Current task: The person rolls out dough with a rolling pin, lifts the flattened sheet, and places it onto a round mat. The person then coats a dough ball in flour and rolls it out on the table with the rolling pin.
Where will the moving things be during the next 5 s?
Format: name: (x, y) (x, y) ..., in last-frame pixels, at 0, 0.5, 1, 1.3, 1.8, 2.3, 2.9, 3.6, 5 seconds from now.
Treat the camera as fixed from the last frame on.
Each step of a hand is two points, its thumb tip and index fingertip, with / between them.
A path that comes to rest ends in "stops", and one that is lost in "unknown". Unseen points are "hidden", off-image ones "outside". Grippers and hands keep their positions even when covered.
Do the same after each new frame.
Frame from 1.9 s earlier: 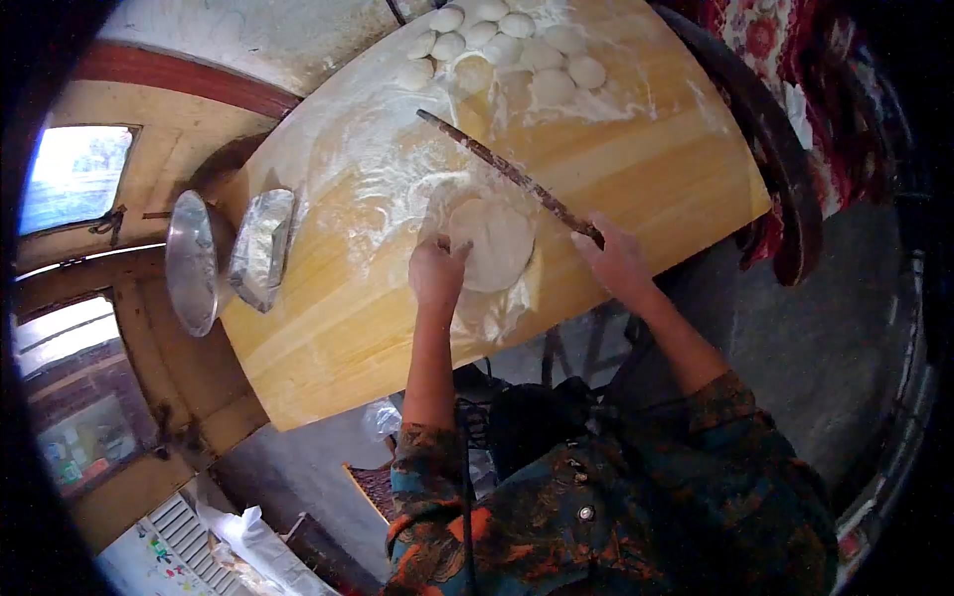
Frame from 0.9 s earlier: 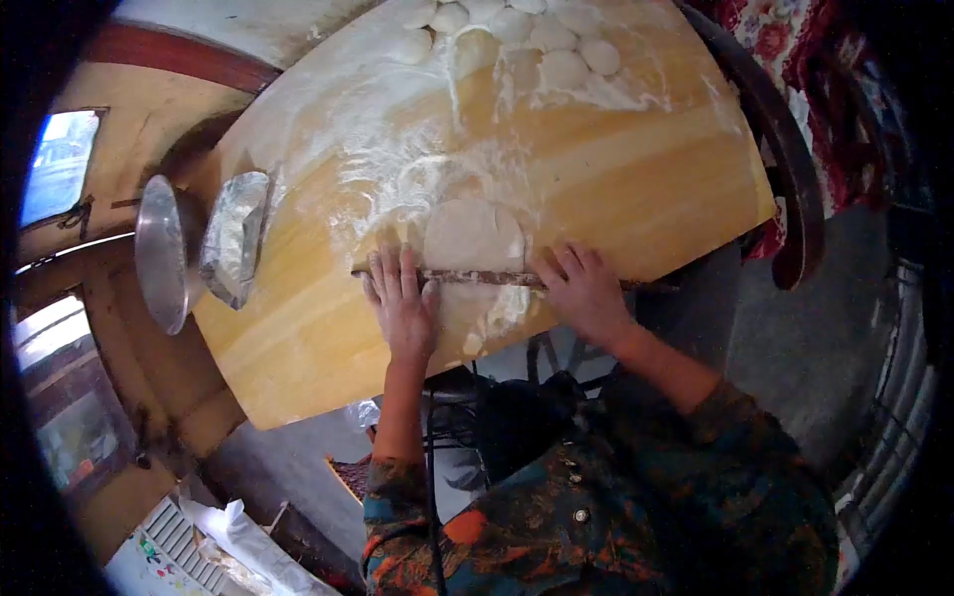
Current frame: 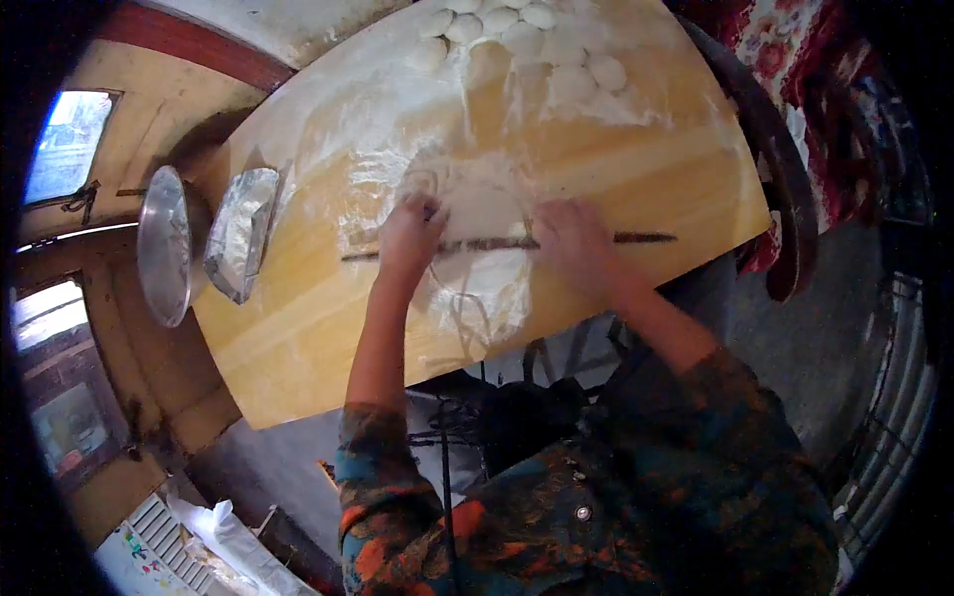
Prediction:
long dark wooden rolling pin: (510, 243) (489, 295) (479, 285) (453, 223) (465, 300) (469, 336) (462, 363) (445, 240) (470, 254)
flattened round dough sheet: (480, 221) (443, 265) (434, 250) (433, 240) (424, 238) (424, 238) (425, 240) (433, 250) (435, 246)
left hand: (445, 215)/(432, 208) (400, 311)/(378, 290) (401, 310)/(372, 282) (374, 234)/(341, 211) (386, 337)/(370, 323) (394, 363)/(379, 349) (394, 385)/(380, 372) (383, 292)/(376, 269) (439, 282)/(413, 245)
right hand: (533, 256)/(537, 227) (521, 291)/(519, 258) (521, 286)/(500, 246) (491, 187)/(486, 139) (489, 198)/(474, 150) (496, 270)/(472, 221) (468, 295)/(428, 262) (492, 288)/(480, 270) (469, 283)/(450, 237)

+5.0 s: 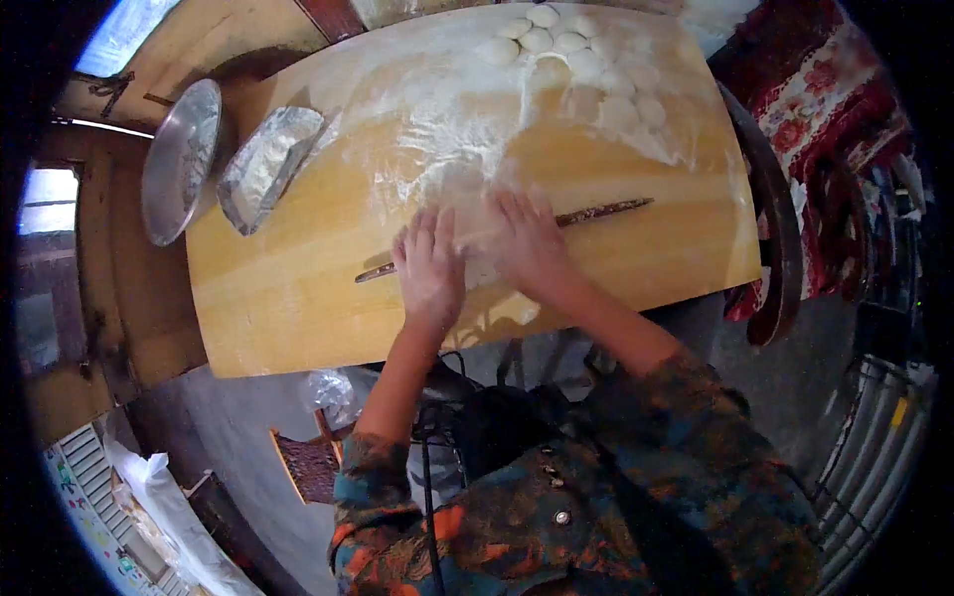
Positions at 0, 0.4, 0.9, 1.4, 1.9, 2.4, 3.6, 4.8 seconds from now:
long dark wooden rolling pin: (504, 235) (478, 144) (496, 199) (458, 183) (487, 182) (512, 242) (486, 189) (488, 254)
flattened round dough sheet: (471, 221) (453, 147) (459, 149) (459, 149) (468, 148) (497, 216) (484, 151) (496, 229)
left hand: (469, 254)/(454, 212) (430, 114)/(404, 86) (419, 228)/(410, 199) (431, 192)/(411, 192) (440, 186)/(448, 166) (482, 269)/(481, 226) (430, 203)/(405, 192) (486, 298)/(469, 253)
right hand: (493, 263)/(487, 216) (463, 103)/(474, 67) (538, 213)/(527, 186) (472, 205)/(471, 175) (489, 193)/(481, 169) (508, 270)/(511, 224) (508, 227)/(501, 196) (509, 298)/(503, 253)

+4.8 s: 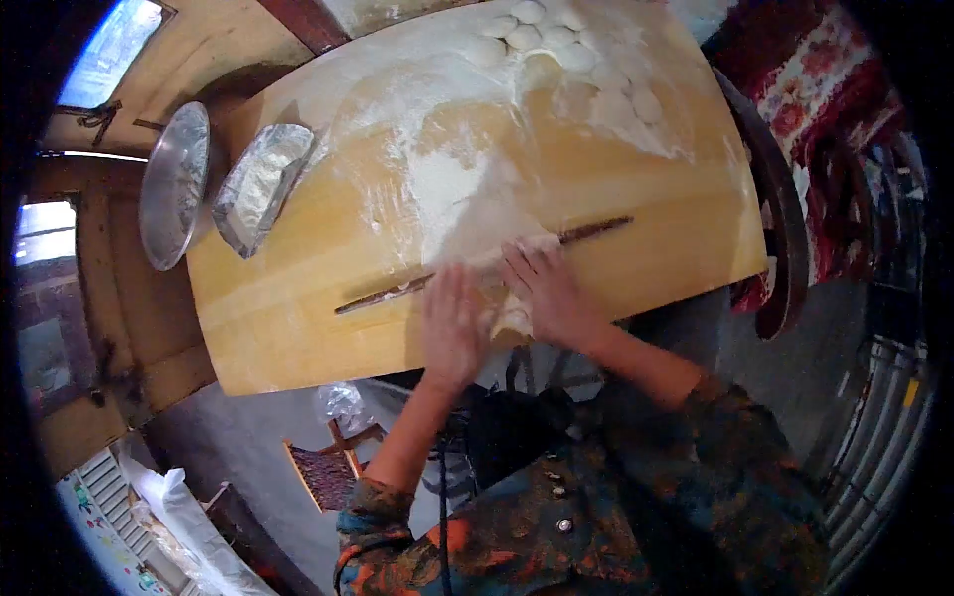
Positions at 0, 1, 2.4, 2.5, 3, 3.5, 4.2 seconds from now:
long dark wooden rolling pin: (486, 264) (475, 259) (489, 279) (479, 263) (424, 144) (461, 225) (445, 191)
flattened round dough sheet: (492, 238) (457, 174) (467, 241) (464, 237) (416, 145) (434, 167) (436, 153)
left hand: (486, 309)/(466, 265) (419, 280)/(406, 255) (449, 301)/(450, 271) (438, 281)/(430, 244) (383, 108)/(349, 86) (399, 270)/(383, 241) (416, 185)/(412, 173)
right hand: (509, 307)/(501, 262) (544, 260)/(523, 239) (499, 311)/(494, 268) (479, 269)/(478, 221) (430, 90)/(424, 59) (526, 229)/(514, 199) (463, 217)/(447, 182)

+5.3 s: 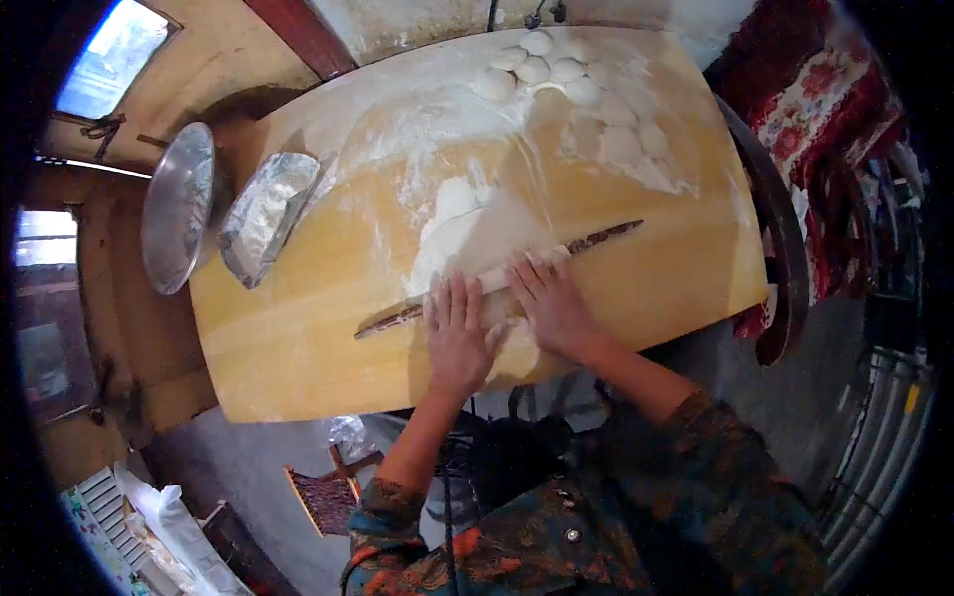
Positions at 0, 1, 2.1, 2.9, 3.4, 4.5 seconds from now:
long dark wooden rolling pin: (501, 277) (492, 287) (497, 333) (423, 175) (471, 290) (511, 303)
flattened round dough sheet: (486, 250) (465, 207) (473, 278) (420, 178) (444, 217) (481, 250)
left hand: (493, 317)/(468, 269) (405, 312)/(377, 295) (463, 358)/(468, 338) (373, 132)/(348, 114) (414, 328)/(393, 300) (475, 325)/(482, 296)
right hand: (511, 312)/(510, 262) (548, 306)/(529, 282) (521, 346)/(503, 320) (433, 118)/(433, 85) (540, 291)/(527, 264) (530, 312)/(515, 286)

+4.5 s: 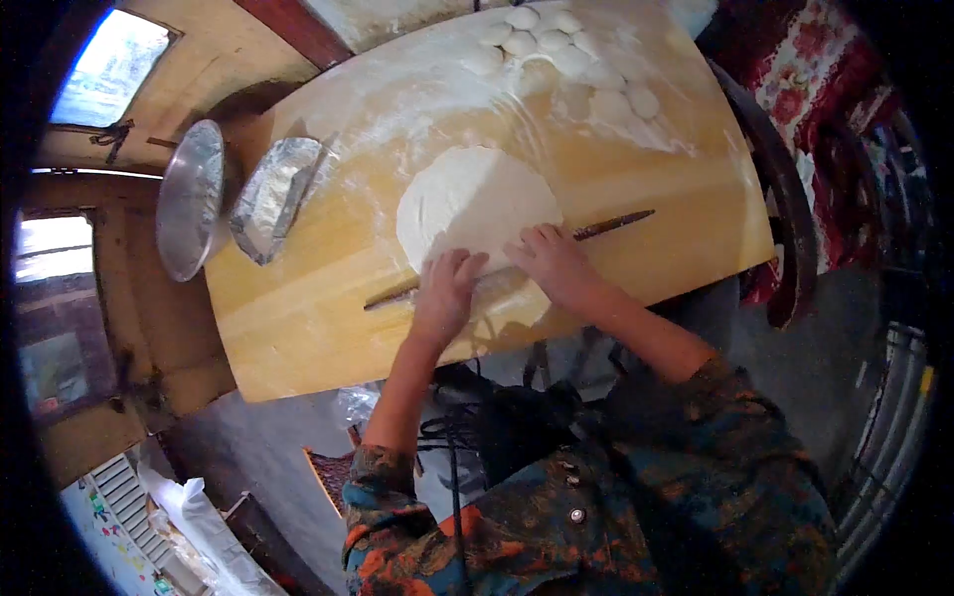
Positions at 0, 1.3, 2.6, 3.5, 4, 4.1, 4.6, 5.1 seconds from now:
long dark wooden rolling pin: (510, 261) (457, 122) (446, 198) (504, 289) (501, 290) (501, 290) (487, 235) (465, 278)
flattened round dough sheet: (477, 212) (450, 125) (465, 170) (503, 228) (488, 230) (488, 229) (475, 207) (451, 256)
left hand: (475, 284)/(480, 256) (388, 101)/(374, 83) (430, 201)/(435, 177) (485, 205)/(474, 164) (449, 243)/(444, 202) (457, 243)/(448, 200) (454, 259)/(446, 225) (419, 310)/(422, 283)
right hand: (528, 269)/(513, 245) (490, 87)/(488, 61) (462, 228)/(457, 198) (512, 327)/(503, 278) (509, 331)/(503, 284) (511, 333)/(503, 284) (512, 249)/(503, 208) (502, 277)/(485, 260)

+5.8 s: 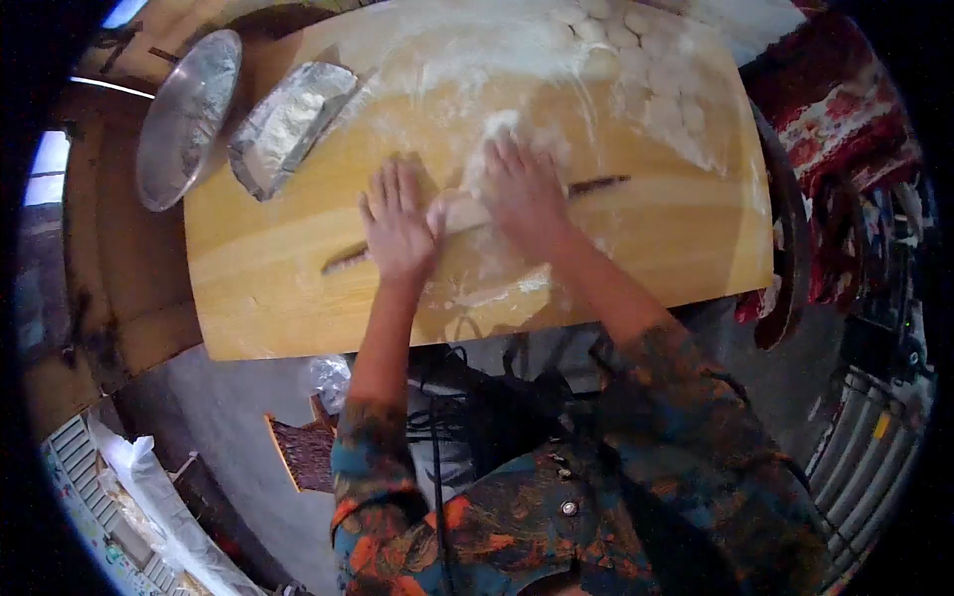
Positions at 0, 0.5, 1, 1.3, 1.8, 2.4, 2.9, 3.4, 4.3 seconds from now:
long dark wooden rolling pin: (474, 213) (466, 178) (480, 182) (510, 282) (485, 279) (486, 280) (496, 261) (539, 275) (497, 143)
flattened round dough sheet: (467, 213) (460, 186) (463, 165) (476, 205) (476, 205) (476, 203) (488, 198) (522, 237) (485, 151)
left hand: (437, 202)/(406, 162) (400, 167)/(377, 133) (390, 226)/(373, 203) (419, 317)/(410, 290) (425, 283)/(401, 285) (462, 270)/(459, 245) (492, 231)/(487, 195) (487, 284)/(501, 265) (402, 143)/(380, 112)
right hand: (491, 198)/(488, 151) (515, 143)/(512, 110) (569, 184)/(569, 150) (591, 285)/(588, 257) (543, 321)/(534, 294) (545, 329)/(532, 305) (531, 302)/(533, 265) (577, 285)/(578, 248) (568, 118)/(572, 83)

